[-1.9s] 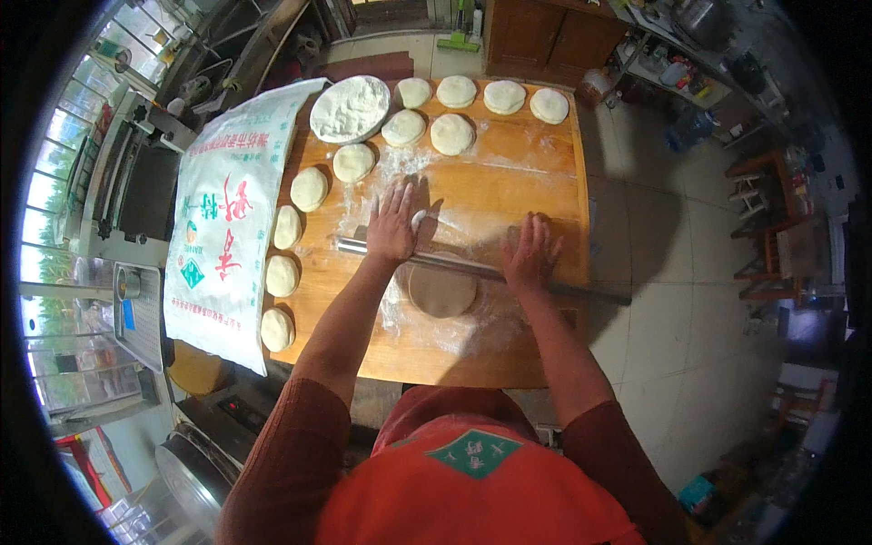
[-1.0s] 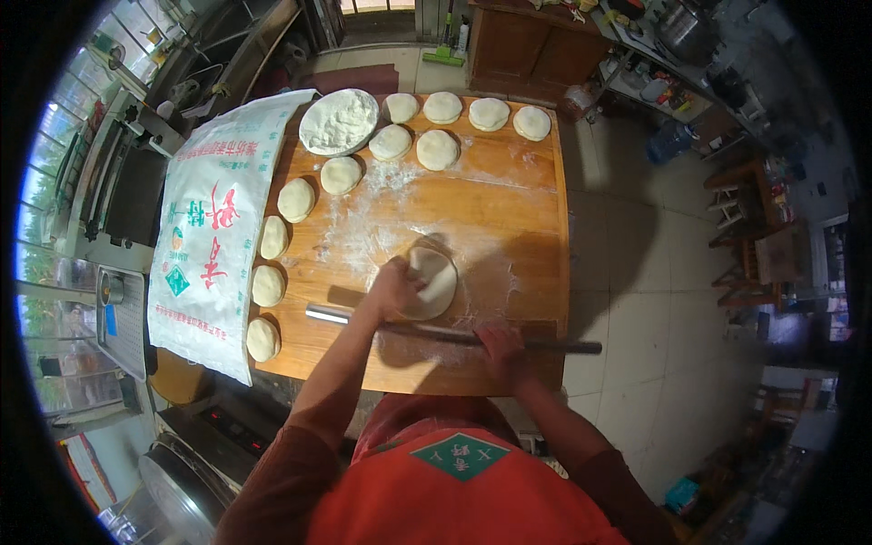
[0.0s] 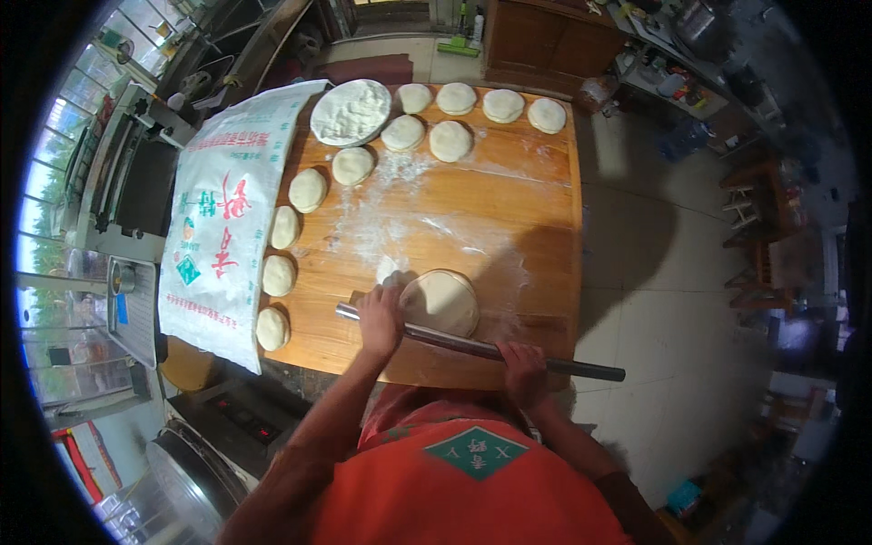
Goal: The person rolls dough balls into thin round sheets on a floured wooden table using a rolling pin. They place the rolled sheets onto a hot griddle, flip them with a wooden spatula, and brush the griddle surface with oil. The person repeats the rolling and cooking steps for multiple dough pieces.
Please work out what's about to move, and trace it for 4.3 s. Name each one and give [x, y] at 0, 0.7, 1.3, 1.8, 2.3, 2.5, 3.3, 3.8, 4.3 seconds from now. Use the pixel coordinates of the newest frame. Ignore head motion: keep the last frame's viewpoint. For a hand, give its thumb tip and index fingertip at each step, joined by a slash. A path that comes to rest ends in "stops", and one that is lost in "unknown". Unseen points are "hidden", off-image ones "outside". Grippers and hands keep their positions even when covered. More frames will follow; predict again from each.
long metal rolling pin: [480, 349] [451, 358] [449, 334] [453, 272] [439, 328] [453, 273] [461, 286] [477, 318] [444, 359]
flattened round dough sheet: [439, 307] [425, 308] [426, 289] [415, 287] [416, 309] [418, 287] [426, 294] [449, 313] [424, 319]
left hand: [405, 304]/[397, 286] [387, 321]/[379, 309] [392, 289]/[382, 282] [382, 213]/[375, 203] [386, 298]/[376, 267] [395, 219]/[383, 207] [394, 247]/[374, 241] [417, 275]/[419, 245] [377, 315]/[370, 295]
right hand: [504, 365]/[502, 343] [472, 370]/[472, 350] [473, 347]/[471, 328] [475, 262]/[481, 245] [464, 321]/[474, 301] [475, 267]/[481, 248] [482, 293]/[485, 276] [508, 316]/[521, 303] [477, 378]/[477, 363]

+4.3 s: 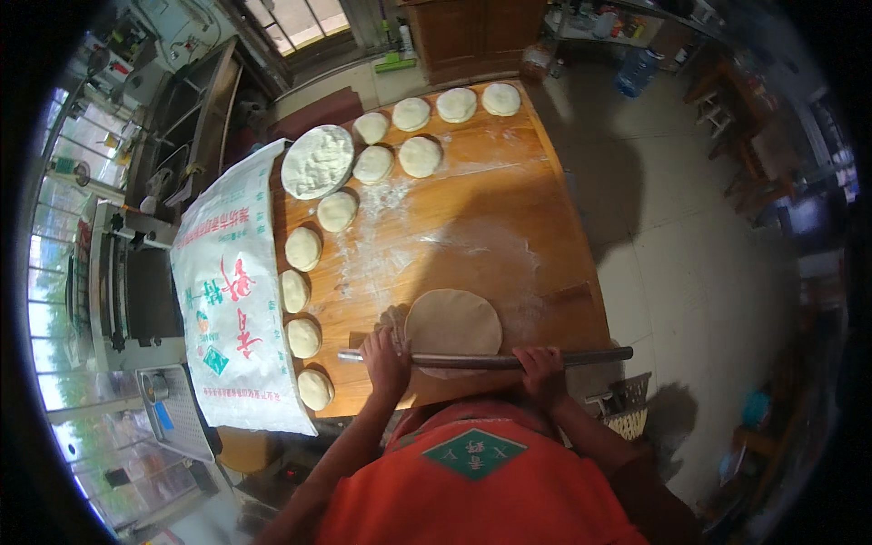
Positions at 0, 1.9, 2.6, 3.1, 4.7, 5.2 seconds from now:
long metal rolling pin: [485, 362] [473, 308] [477, 307] [467, 314] [484, 292] [494, 329]
flattened round dough sheet: [454, 331] [446, 294] [458, 290] [455, 298] [475, 277] [486, 300]
left hand: [409, 344]/[395, 327] [436, 309]/[438, 308] [452, 294]/[444, 261] [455, 300]/[431, 271] [456, 287]/[459, 295] [489, 341]/[477, 307]
right hand: [522, 370]/[518, 355] [501, 315]/[493, 300] [457, 296]/[467, 267] [459, 301]/[463, 273] [497, 270]/[498, 267] [485, 344]/[492, 312]

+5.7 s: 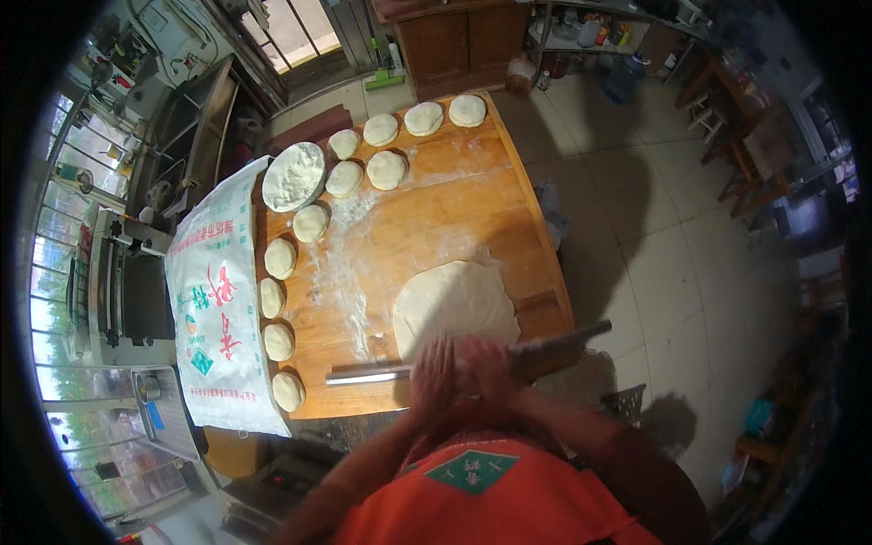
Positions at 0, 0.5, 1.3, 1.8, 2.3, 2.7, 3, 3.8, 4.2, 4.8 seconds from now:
long metal rolling pin: [469, 362] [453, 285] [520, 286] [456, 306] [462, 354] [472, 373] [459, 320] [398, 261] [519, 284] [452, 312]
flattened round dough sheet: [454, 313] [448, 280] [441, 304] [439, 301] [441, 310] [444, 320] [437, 298] [378, 274] [440, 304] [440, 289]
left hand: [459, 372]/[446, 341] [438, 298]/[421, 264] [517, 398]/[513, 366] [420, 337]/[424, 346] [443, 384]/[431, 344] [451, 388]/[442, 359] [434, 296]/[406, 265] [356, 322]/[336, 299] [508, 401]/[501, 372] [407, 304]/[419, 306]
right hand: [461, 372]/[462, 343] [463, 289]/[467, 256] [498, 267]/[516, 246] [430, 310]/[428, 292] [441, 383]/[446, 348] [456, 395]/[454, 364] [450, 303]/[450, 274] [389, 236]/[412, 206] [508, 269]/[524, 245] [446, 288]/[446, 278]

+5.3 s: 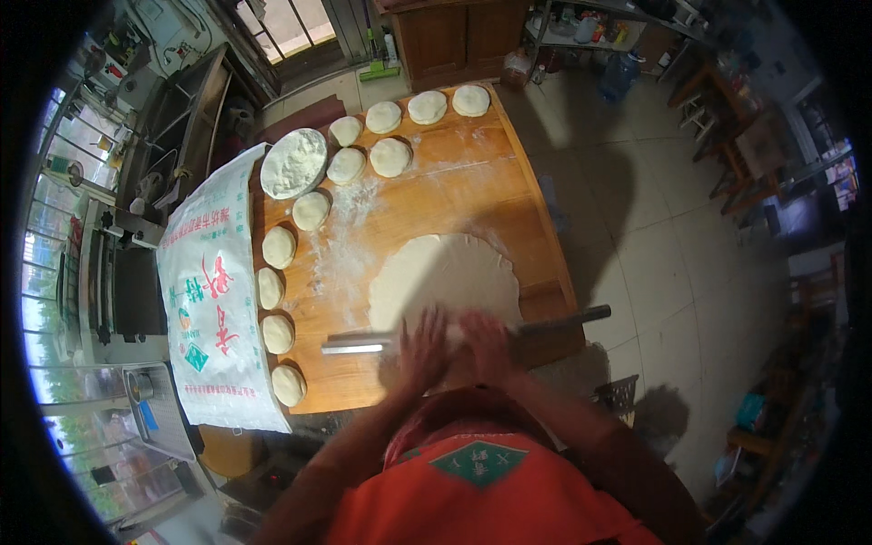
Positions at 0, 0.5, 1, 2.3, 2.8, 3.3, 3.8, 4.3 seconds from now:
long metal rolling pin: [466, 337] [473, 346] [448, 249] [487, 314] [446, 182] [484, 342] [476, 318] [477, 326]
flattened round dough sheet: [444, 293] [444, 296] [442, 247] [454, 288] [451, 264] [451, 282] [450, 280] [488, 279]
left hand: [456, 347]/[443, 314] [459, 345]/[453, 313] [413, 249]/[392, 216] [383, 326]/[365, 299] [398, 182]/[387, 181] [398, 333]/[386, 309] [353, 294]/[370, 301] [410, 278]/[410, 264]
right hand: [459, 352]/[460, 319] [464, 347]/[465, 316] [465, 229]/[479, 196] [499, 315]/[500, 292] [448, 170]/[452, 151] [540, 345]/[567, 308] [507, 401]/[518, 371] [486, 393]/[499, 366]

